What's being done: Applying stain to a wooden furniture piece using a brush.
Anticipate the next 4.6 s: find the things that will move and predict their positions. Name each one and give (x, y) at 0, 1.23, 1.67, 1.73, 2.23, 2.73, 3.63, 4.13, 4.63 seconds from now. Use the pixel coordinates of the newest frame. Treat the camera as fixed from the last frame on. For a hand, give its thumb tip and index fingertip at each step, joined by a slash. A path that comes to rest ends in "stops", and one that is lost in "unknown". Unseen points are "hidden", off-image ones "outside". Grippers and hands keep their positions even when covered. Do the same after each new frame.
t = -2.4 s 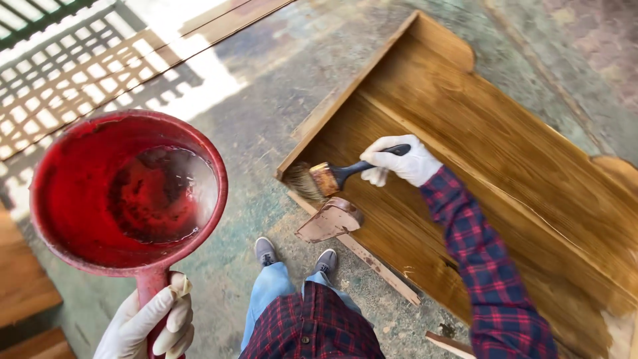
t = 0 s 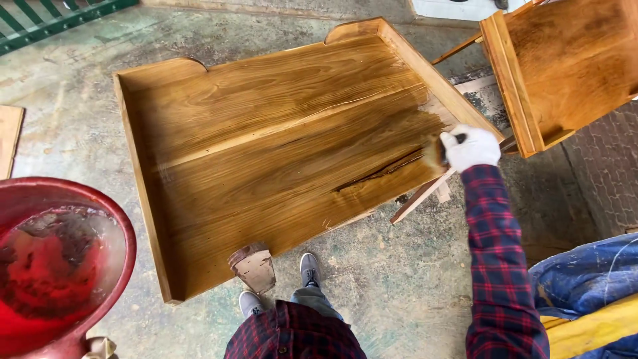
red plastic dipper: hidden hidden hidden (15, 287) (89, 277) (42, 307) (33, 276) (32, 300) outside
paintbrush with dark handle: (441, 148) (305, 244) (359, 147) (321, 156) (419, 104) (263, 145) (276, 186) (435, 140) (265, 154)
right hand: (434, 137)/(439, 143) (327, 228)/(324, 232) (363, 130)/(363, 136) (331, 134)/(331, 142) (412, 82)/(417, 90) (251, 134)/(263, 140) (295, 163)/(293, 167) (437, 119)/(444, 129) (251, 144)/(260, 149)

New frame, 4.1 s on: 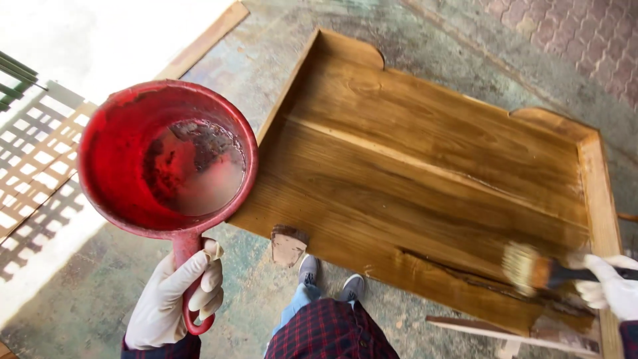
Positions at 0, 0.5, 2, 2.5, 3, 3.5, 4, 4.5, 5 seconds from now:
red plastic dipper: (167, 165) (138, 161) (198, 115) (202, 119) (200, 122) (209, 117) (201, 124) (203, 125) (209, 125)
paintbrush with dark handle: (560, 273) (383, 167) (418, 136) (513, 202) (325, 126) (605, 239) (374, 148) (464, 179) (500, 226)
left hand: (198, 257)/(215, 252) (180, 248)/(193, 244) (222, 196)/(232, 199) (219, 205)/(231, 209) (221, 213)/(233, 217) (227, 210)/(239, 212) (221, 220)/(233, 222) stops
right hand: (582, 255)/(582, 270) (378, 151)/(383, 160) (450, 131)/(446, 138) (509, 193)/(516, 196) (351, 113)/(347, 120) (622, 228)/(618, 242) (377, 133)/(379, 144) (495, 174)/(491, 181) (493, 210)/(502, 216)

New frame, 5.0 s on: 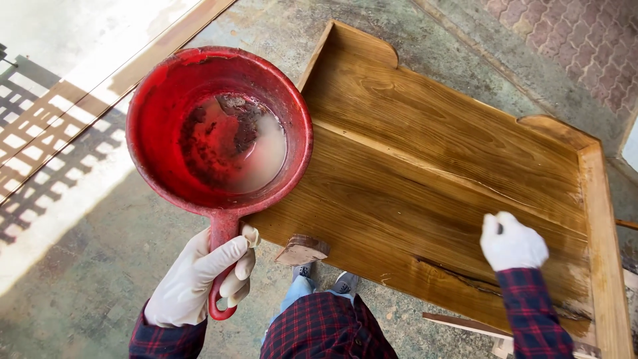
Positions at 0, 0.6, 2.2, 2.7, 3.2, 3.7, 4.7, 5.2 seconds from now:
red plastic dipper: (220, 135) (205, 139) (249, 123) (232, 123) (254, 120) (233, 120) (222, 122) (227, 129)
paintbrush with dark handle: (499, 231) (380, 147) (584, 285) (356, 184) (573, 270) (397, 146) (531, 251) (323, 171)
left hand: (240, 239)/(250, 239) (235, 245)/(247, 245) (257, 231)/(267, 230) (251, 232)/(259, 232) (270, 226)/(278, 227) (256, 222)/(266, 222) (249, 230)/(259, 232) (258, 241)/(267, 244)
right hand: (494, 216)/(501, 221) (412, 139)/(407, 147) (601, 272)/(591, 279) (385, 176)/(377, 181) (598, 266)/(585, 274) (422, 131)/(418, 138) (526, 239)/(534, 250) (345, 153)/(339, 162)

